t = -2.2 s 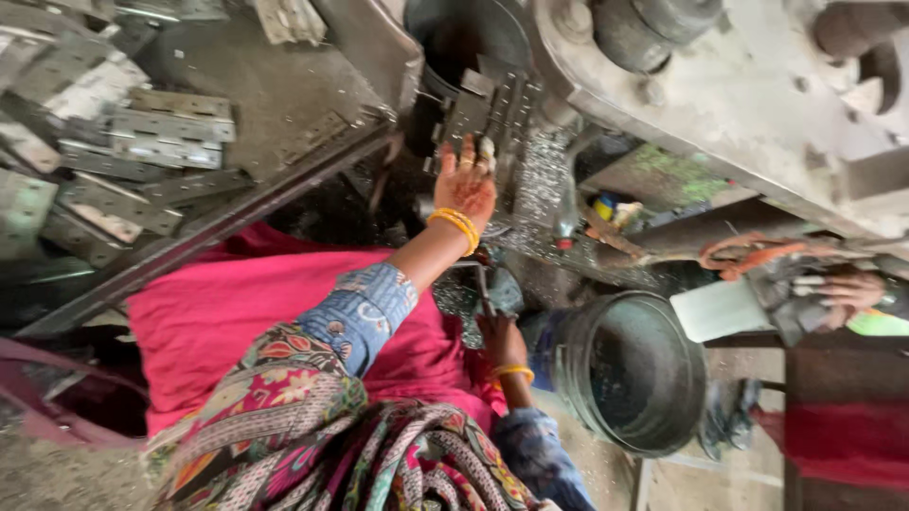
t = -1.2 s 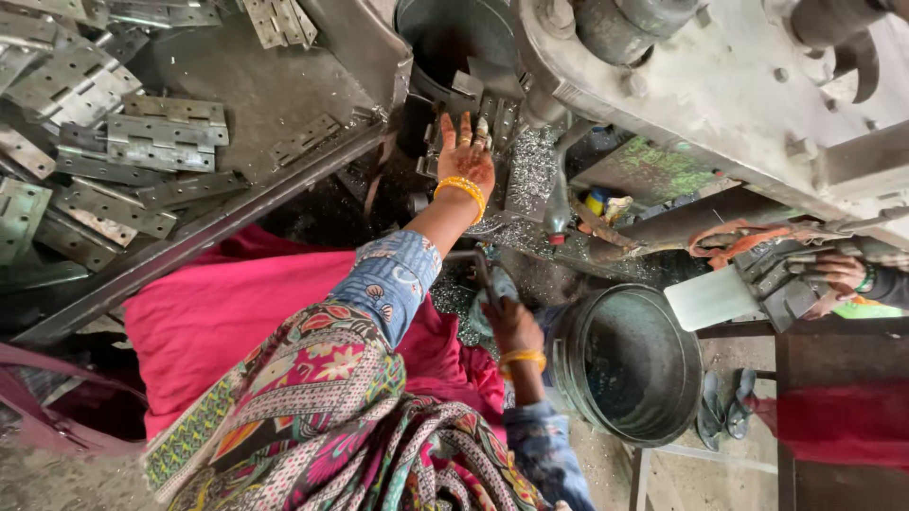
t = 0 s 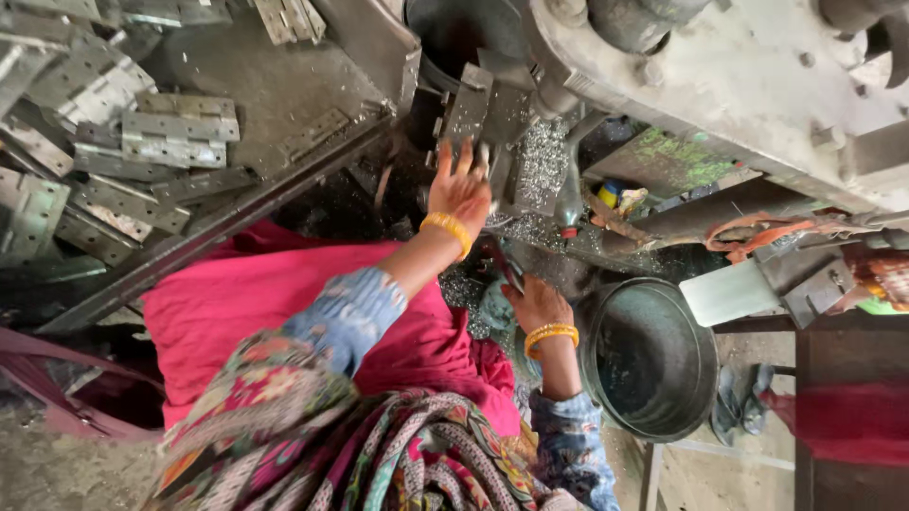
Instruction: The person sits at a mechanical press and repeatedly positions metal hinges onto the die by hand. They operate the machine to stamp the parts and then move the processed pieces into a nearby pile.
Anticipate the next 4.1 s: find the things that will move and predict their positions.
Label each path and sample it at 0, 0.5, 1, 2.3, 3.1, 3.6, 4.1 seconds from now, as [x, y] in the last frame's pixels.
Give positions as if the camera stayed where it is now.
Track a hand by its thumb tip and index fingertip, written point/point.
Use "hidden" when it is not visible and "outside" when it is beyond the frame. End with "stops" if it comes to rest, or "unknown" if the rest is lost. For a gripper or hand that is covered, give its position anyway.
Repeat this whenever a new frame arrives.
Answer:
metal press lever handle: [504, 267] [498, 275] [499, 281] [499, 282] [559, 268] [519, 250] [500, 268]
steel hinge: [486, 159] [490, 147] [502, 139] hidden hidden hidden hidden
steel hinge: [314, 135] [314, 135] [314, 135] [292, 132] [492, 215] [489, 165] [499, 118]
left hand: [477, 194]/[480, 166] [485, 179]/[486, 155] [472, 143]/[469, 121] [317, 133]/[298, 104] [496, 222]/[495, 210] [485, 192]/[486, 178] [480, 169]/[482, 151]
right hand: [505, 295]/[525, 295] [495, 298]/[510, 303] [496, 300]/[512, 306] [493, 302]/[514, 305] [495, 251]/[510, 220] [523, 266]/[543, 253] [497, 297]/[515, 307]

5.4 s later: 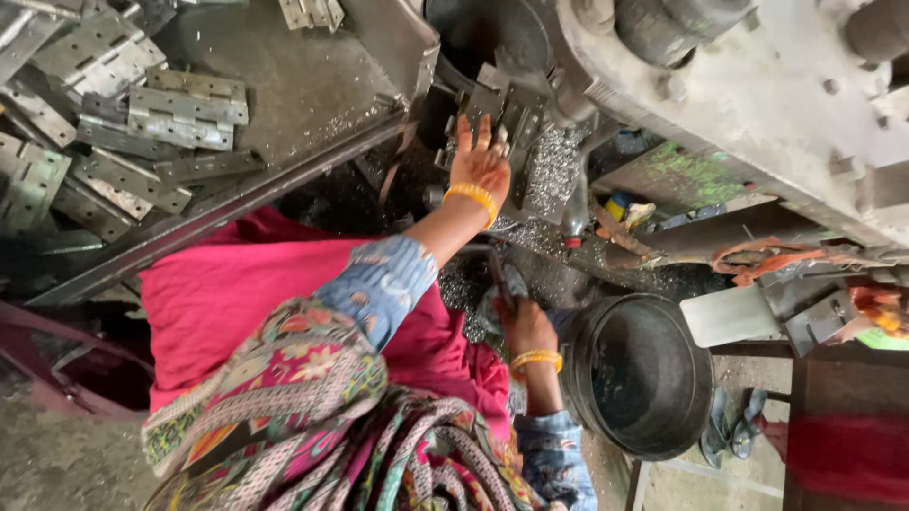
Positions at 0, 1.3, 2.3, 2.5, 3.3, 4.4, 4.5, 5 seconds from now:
metal press lever handle: [498, 280] [507, 276] [496, 272] [497, 280] [492, 278] [489, 281] [497, 280] [517, 291]
dark folded steel hinge: [210, 166] [210, 166] [210, 166] [210, 166] [210, 166] [210, 166] [210, 166] [230, 159]
left hand: [494, 161]/[497, 139] [485, 199]/[488, 175] [493, 184]/[486, 172] [492, 178]/[492, 166] [497, 154]/[505, 126] [469, 110]/[467, 71] [477, 127]/[487, 103] [273, 151]/[278, 138]
right hand: [495, 304]/[506, 314] [499, 298]/[519, 289] [491, 302]/[505, 311] [490, 296]/[503, 305] [487, 299]/[500, 305] [484, 302]/[498, 312] [483, 302]/[502, 310] outside/[524, 494]

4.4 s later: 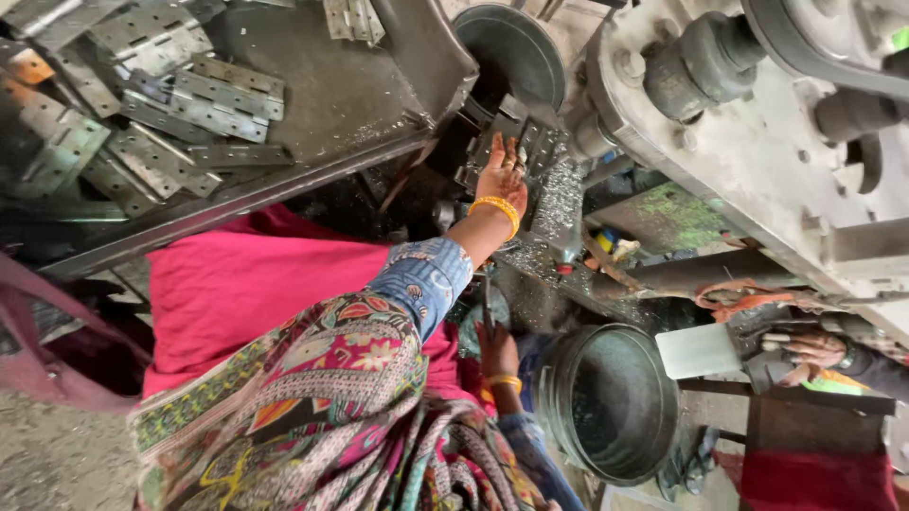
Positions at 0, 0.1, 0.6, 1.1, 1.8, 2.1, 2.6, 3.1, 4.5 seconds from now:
metal press lever handle: [487, 305] [494, 305] [552, 309] [552, 309] [537, 290] [571, 316] [518, 291] [480, 312] [498, 302]
dark folded steel hinge: [239, 155] [239, 155] [264, 150] [287, 146] [292, 142] [336, 133] [513, 189] [527, 163] [531, 160]
left hand: [497, 147]/[500, 113] [498, 163]/[508, 143] [313, 150]/[319, 139] [279, 163]/[280, 141] [291, 157]/[270, 130] [324, 143]/[328, 127] [503, 220]/[500, 217] [506, 210]/[504, 188] [512, 172]/[523, 146]
right hand: [478, 325]/[487, 337] [476, 324]/[491, 335] outside/[550, 492] [450, 408]/[438, 363] [518, 285]/[519, 265] [494, 293]/[500, 274] [524, 316]/[539, 309] [473, 332]/[487, 332] [491, 322]/[503, 329]

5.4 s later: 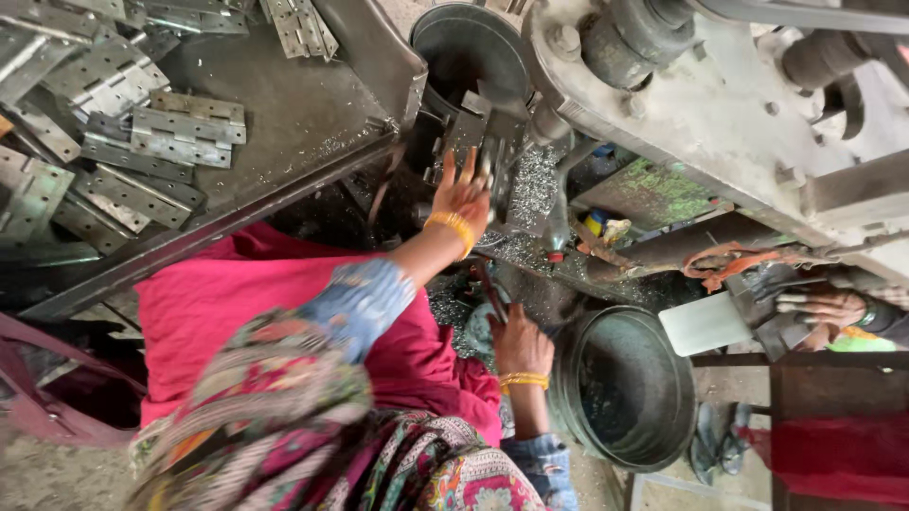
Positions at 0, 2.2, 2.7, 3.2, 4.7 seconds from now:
metal press lever handle: [493, 291] [490, 294] [486, 294] [504, 309] [487, 310]
left hand: [475, 205]/[478, 186] [442, 150]/[432, 126] [474, 173]/[487, 158] [266, 141]/[274, 149] [481, 206]/[483, 184]
right hand: [492, 316]/[512, 315] [486, 319]/[499, 324] [479, 325]/[497, 325] [501, 324]/[526, 312] [482, 331]/[497, 337]

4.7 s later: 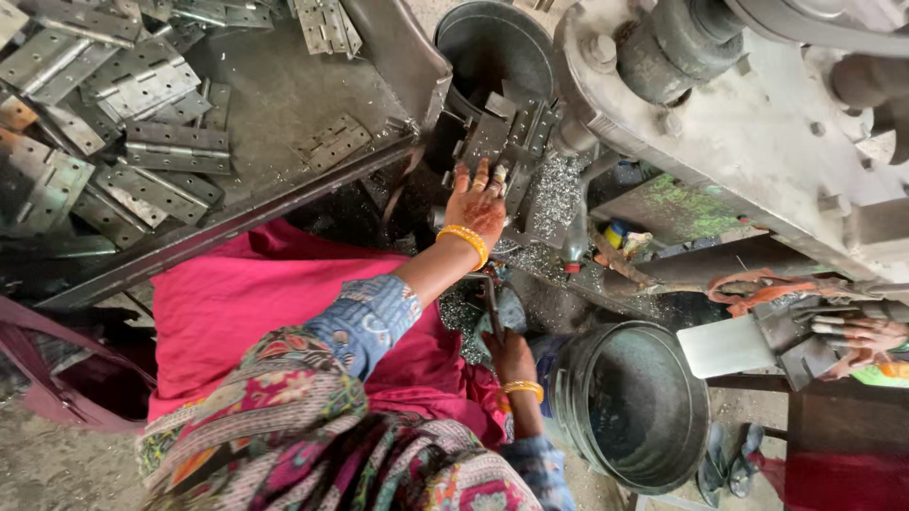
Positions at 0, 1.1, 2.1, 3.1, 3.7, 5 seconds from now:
metal press lever handle: [493, 309] [487, 308] [512, 296] [495, 301] [506, 297] [503, 308]
steel hinge: [334, 142] [334, 142] [334, 142] [334, 142] [334, 142] [495, 199]
left hand: [494, 204]/[497, 181] [504, 173]/[509, 152] [492, 223]/[487, 213] [497, 173]/[507, 152] [497, 182]/[510, 157] [498, 232]/[508, 207]
right hand: [486, 331]/[500, 337] [482, 327]/[494, 334] [509, 318]/[528, 323] [489, 320]/[502, 328] [497, 327]/[511, 332] [496, 323]/[515, 328]

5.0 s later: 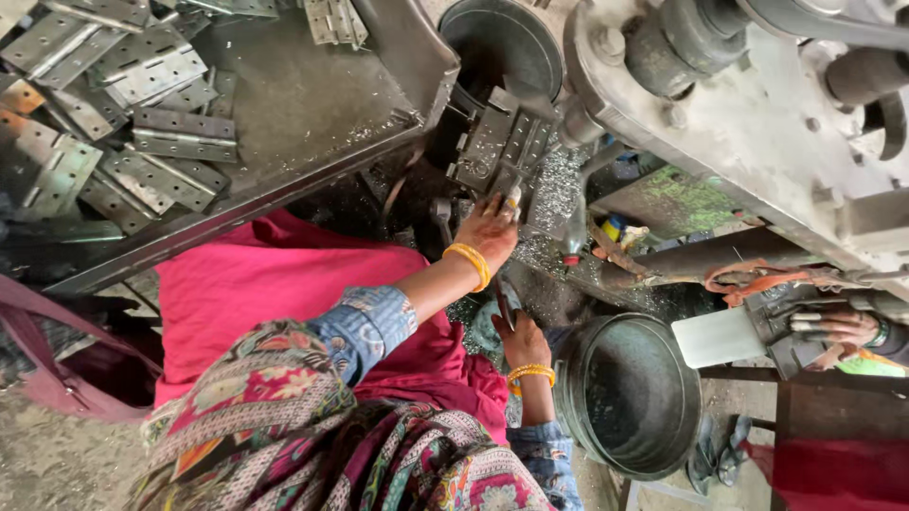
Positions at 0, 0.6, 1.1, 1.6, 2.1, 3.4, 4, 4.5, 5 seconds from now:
steel hinge: [501, 192] [516, 154] [517, 145] [528, 135] hidden hidden hidden hidden hidden
steel hinge: [335, 21] [335, 21] [335, 21] [335, 21] [335, 21] [335, 21] [335, 21] [334, 5] [283, 47]
left hand: [501, 225]/[512, 201] [499, 196]/[504, 172] [494, 176]/[503, 157] [513, 162]/[523, 143] [511, 222]/[530, 211] [488, 163]/[480, 139] [487, 147]/[488, 124] [380, 79]/[364, 55] [306, 75]/[268, 69]
right hand: [496, 315]/[514, 321] [498, 324]/[512, 332] [490, 326]/[503, 332] [483, 321]/[493, 326] [492, 313]/[508, 318] [490, 316]/[502, 323] [489, 322]/[502, 324] [499, 327]/[513, 335] [488, 316]/[504, 325]

